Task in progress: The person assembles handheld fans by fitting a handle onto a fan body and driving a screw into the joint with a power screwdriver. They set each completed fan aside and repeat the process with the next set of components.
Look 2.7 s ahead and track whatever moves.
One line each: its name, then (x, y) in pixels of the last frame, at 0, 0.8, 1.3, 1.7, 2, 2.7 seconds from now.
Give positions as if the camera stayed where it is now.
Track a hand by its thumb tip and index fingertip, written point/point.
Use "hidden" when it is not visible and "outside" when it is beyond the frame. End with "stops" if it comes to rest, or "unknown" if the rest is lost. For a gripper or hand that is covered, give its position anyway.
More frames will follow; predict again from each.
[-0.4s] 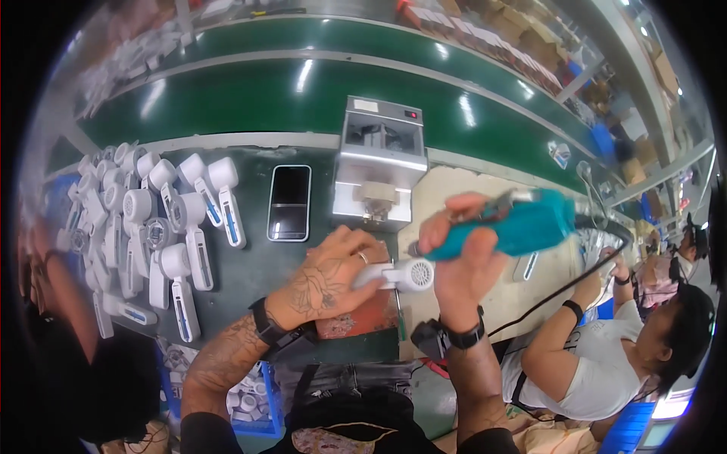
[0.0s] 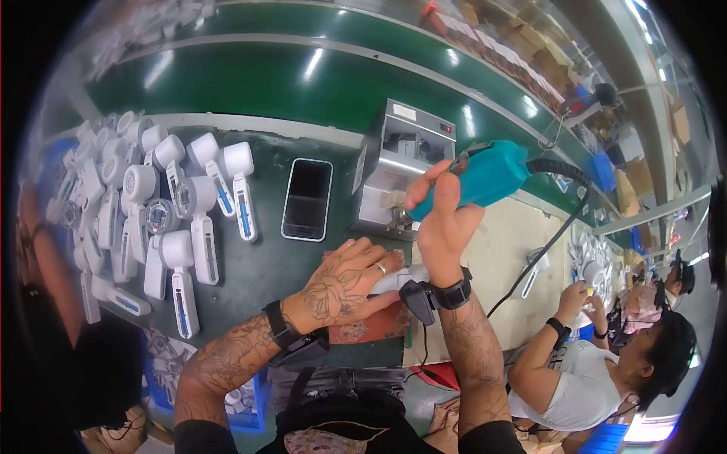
teal power screwdriver: (475, 182) (495, 249) (487, 232) (481, 191) (505, 251) (492, 269)
right hand: (449, 179)/(431, 171) (470, 252)/(446, 234) (467, 233)/(442, 222) (452, 186)/(433, 179) (484, 252)/(452, 226) (462, 281)/(445, 261)

